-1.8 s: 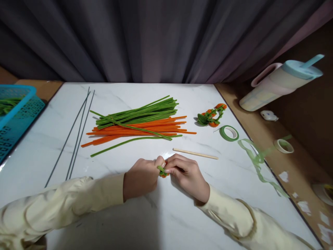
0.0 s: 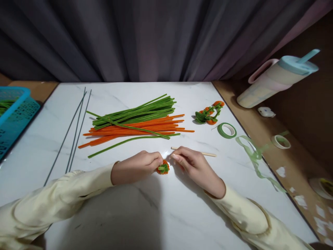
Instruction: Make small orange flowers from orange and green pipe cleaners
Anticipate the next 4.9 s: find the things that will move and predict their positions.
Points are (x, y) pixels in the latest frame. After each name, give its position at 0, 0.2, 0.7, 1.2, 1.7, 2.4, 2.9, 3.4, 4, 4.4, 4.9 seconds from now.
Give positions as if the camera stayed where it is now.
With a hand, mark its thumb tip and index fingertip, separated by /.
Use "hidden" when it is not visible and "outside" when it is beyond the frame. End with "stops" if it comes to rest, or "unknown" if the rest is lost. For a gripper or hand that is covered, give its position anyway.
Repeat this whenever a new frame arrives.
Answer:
orange pipe-cleaner flower with green stem: (163, 167) (163, 166) (165, 169) (167, 167) (167, 167) (166, 166) (165, 155) (167, 158) (165, 165) (165, 166) (167, 169)
left hand: (162, 157)/(156, 169) (163, 161)/(158, 171) (158, 164)/(158, 173) (166, 171)/(166, 170) (163, 169)/(161, 175) (165, 164)/(163, 168) (163, 157)/(162, 159) (162, 162)/(164, 165) (168, 160)/(163, 168) (164, 161)/(161, 170) (163, 164)/(161, 173)
right hand: (173, 154)/(173, 163) (172, 165)/(173, 172) (170, 161)/(172, 169) (170, 162)/(172, 168) (169, 162)/(173, 169) (168, 160)/(171, 168) (165, 162)/(168, 173) (168, 163)/(172, 174) (168, 169)/(170, 179) (171, 160)/(173, 166) (171, 160)/(172, 168)

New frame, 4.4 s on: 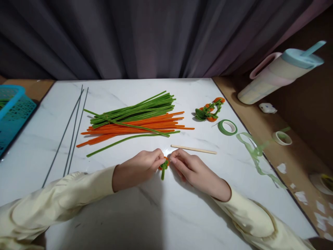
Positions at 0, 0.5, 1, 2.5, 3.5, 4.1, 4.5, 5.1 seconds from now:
orange pipe-cleaner flower with green stem: (165, 165) (167, 167) (167, 169) (165, 168) (166, 169) (166, 171) (164, 209) outside
left hand: (164, 159)/(161, 168) (163, 162)/(161, 171) (165, 165)/(162, 174) (166, 168)/(166, 166) (163, 169)/(159, 171) (166, 187)/(172, 160) (169, 239)/(174, 202) outside/(172, 248)
right hand: (171, 158)/(173, 164) (170, 158)/(172, 166) (170, 160)/(173, 169) (174, 171)/(175, 168) (174, 173)/(167, 168) (171, 162)/(173, 154) (176, 199)/(171, 182) outside

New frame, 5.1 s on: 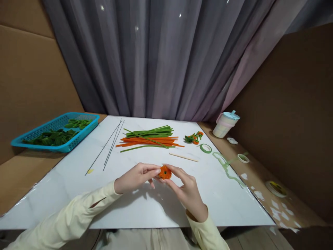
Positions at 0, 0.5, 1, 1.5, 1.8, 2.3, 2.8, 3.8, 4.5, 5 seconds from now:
orange pipe-cleaner flower with green stem: (165, 173) (160, 176) (160, 176) (160, 177) (162, 161) (163, 135) (161, 146) (158, 143) (165, 143) (166, 133)
left hand: (163, 172)/(168, 174) (161, 175)/(159, 176) (161, 175)/(160, 177) (162, 176)/(159, 179) (166, 156)/(162, 161) (165, 131)/(162, 136) (164, 130)/(170, 130) (155, 150)/(154, 145) (165, 146)/(162, 148) (161, 137)/(159, 134)
right hand: (166, 178)/(164, 166) (162, 179)/(159, 170) (159, 182)/(157, 172) (162, 179)/(160, 176) (163, 164)/(163, 159) (160, 139)/(157, 129) (166, 134)/(160, 132) (158, 144)/(156, 145) (167, 143)/(172, 146) (169, 135)/(168, 131)

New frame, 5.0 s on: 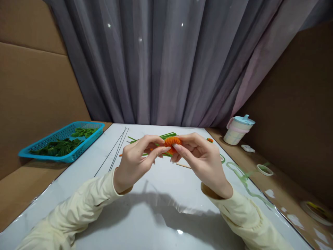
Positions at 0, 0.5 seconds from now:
left hand: (166, 149)/(164, 145) (166, 147)/(165, 138)
right hand: (176, 146)/(175, 142) (174, 144)/(169, 138)

